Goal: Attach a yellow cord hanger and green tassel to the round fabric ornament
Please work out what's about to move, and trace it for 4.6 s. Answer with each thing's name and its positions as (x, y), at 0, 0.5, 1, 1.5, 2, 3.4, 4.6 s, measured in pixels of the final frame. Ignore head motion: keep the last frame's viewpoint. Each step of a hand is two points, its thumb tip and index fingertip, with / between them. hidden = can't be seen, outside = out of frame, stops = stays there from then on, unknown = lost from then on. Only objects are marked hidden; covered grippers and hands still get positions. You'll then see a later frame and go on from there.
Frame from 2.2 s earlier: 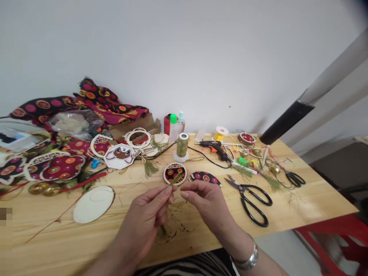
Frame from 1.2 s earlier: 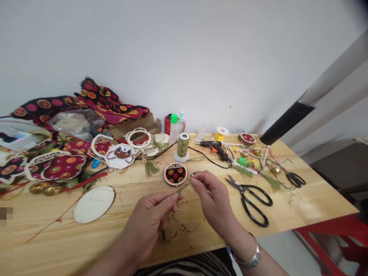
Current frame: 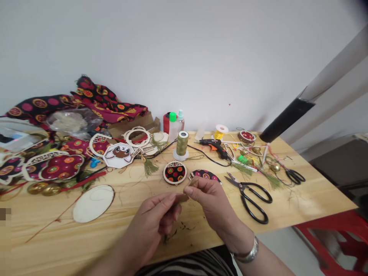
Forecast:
green thread tassel: (177, 202) (180, 206) (185, 203) (172, 190) (165, 190) (181, 201) (172, 217)
left hand: (180, 193)/(187, 203) (187, 201)/(190, 205) (187, 204)/(194, 209) (174, 188)/(177, 182) (168, 184)/(163, 171) (148, 179)/(150, 170) (182, 197)/(181, 208)
right hand: (184, 189)/(191, 199) (185, 186)/(197, 197) (182, 188)/(189, 202) (174, 187)/(164, 189) (174, 197)/(171, 204) (189, 193)/(185, 202) (206, 180)/(200, 175)

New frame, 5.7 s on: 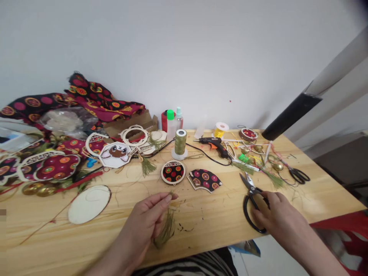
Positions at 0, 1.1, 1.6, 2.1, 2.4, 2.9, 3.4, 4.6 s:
green thread tassel: (168, 219) (168, 220) (167, 220) (157, 222) (157, 225) (155, 211) (157, 200) (134, 193)
large black scissors: (254, 198) (203, 218) (204, 220) (247, 194) (251, 195) stops
left hand: (172, 194)/(175, 197) (177, 199)/(181, 207) (174, 198)/(178, 205) (159, 197)/(164, 197) (162, 199)/(166, 198) (161, 184)/(164, 187) (164, 174)/(165, 180) (147, 173)/(152, 177)
right hand: (258, 205)/(258, 197) (195, 222)/(195, 227) (190, 238)/(190, 227) (253, 197)/(251, 195) (210, 199)/(205, 200) (202, 193)/(200, 201) (214, 129)/(212, 136) (191, 196)/(191, 198)

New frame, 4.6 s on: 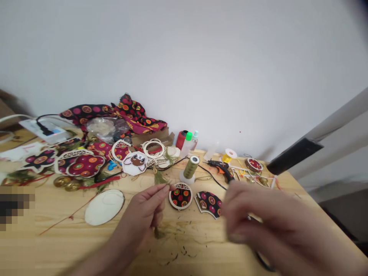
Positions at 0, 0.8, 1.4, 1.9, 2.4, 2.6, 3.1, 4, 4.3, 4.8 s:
green thread tassel: (158, 203) (181, 208) (182, 212) (180, 213) (180, 215) (180, 215) (181, 217) (185, 221) stops
left hand: (173, 187)/(172, 191) (193, 186)/(193, 192) (194, 192)/(194, 199) (191, 190)/(188, 193) (191, 192)/(191, 199) (194, 195)/(191, 206) (195, 198)/(195, 208) (199, 204)/(196, 214) (200, 207)/(199, 217) (200, 207)/(198, 219)
right hand: (217, 215)/(217, 217) (203, 191)/(200, 201) (209, 181)/(204, 185) (191, 206)/(189, 200) (195, 199)/(192, 202) (197, 197)/(193, 200) (198, 195)/(195, 200) (194, 212)/(191, 200) (195, 212)/(193, 202) (196, 207)/(198, 207)

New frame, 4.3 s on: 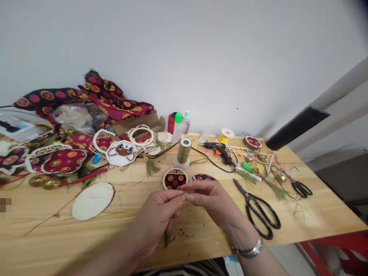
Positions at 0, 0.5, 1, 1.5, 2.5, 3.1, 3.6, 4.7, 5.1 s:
green thread tassel: (175, 209) (176, 208) (178, 206) (178, 207) (181, 212) (183, 212) (184, 212) (178, 201) (176, 191)
left hand: (191, 193)/(192, 202) (191, 193)/(190, 205) (185, 185)/(191, 196) (189, 189)/(190, 206) (193, 199)/(195, 213) (192, 198)/(197, 206) (197, 201)/(199, 205) (175, 185)/(177, 183) (172, 182)/(169, 181)
right hand: (185, 199)/(184, 189) (187, 193)/(189, 193) (190, 188)/(192, 196) (191, 189)/(192, 198) (192, 203)/(189, 197) (193, 190)/(196, 198) (194, 187)/(197, 193) (176, 193)/(168, 188) (183, 193)/(177, 196)

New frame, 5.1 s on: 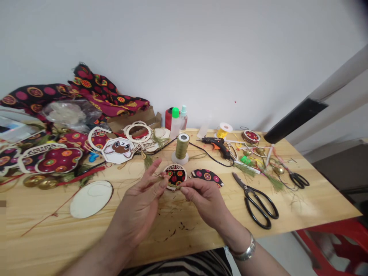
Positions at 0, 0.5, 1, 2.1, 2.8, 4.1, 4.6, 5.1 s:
green thread tassel: (174, 186) (174, 183) (171, 199) (166, 200) (154, 210) (161, 214) (161, 213) (151, 212)
left hand: (169, 177)/(166, 176) (161, 177)/(159, 169) (150, 179)/(156, 166) (170, 199)/(179, 197) (167, 193)/(168, 196) (171, 198)/(176, 208) (176, 202)/(178, 207) (167, 196)/(166, 200)
right hand: (181, 188)/(176, 192) (187, 183)/(183, 190) (177, 190)/(174, 200) (181, 188)/(179, 194) (255, 196)/(254, 190) (182, 197)/(177, 203) (183, 199)/(176, 205) (222, 183)/(218, 179)

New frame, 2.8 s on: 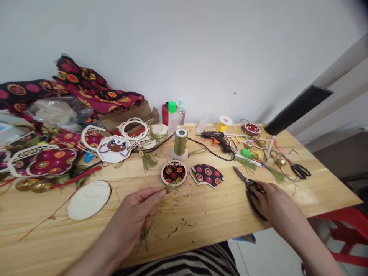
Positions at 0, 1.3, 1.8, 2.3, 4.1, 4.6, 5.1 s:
green thread tassel: (154, 209) (161, 213) (162, 212) (151, 211) (153, 202) (156, 208) (156, 207)
large black scissors: (253, 189) (256, 192) (256, 192) (256, 192) (206, 202) (204, 207) (207, 205)
left hand: (167, 190)/(168, 193) (171, 196)/(177, 205) (176, 200)/(179, 205) (167, 194)/(166, 198) (158, 195)/(161, 201) (162, 202)/(167, 206) (163, 199)/(165, 208)
right hand: (257, 189)/(256, 183) (183, 195)/(177, 201) (184, 197)/(177, 202) (224, 178)/(219, 174) (218, 193)/(189, 226) (218, 206)/(189, 227) (220, 208)/(191, 223)

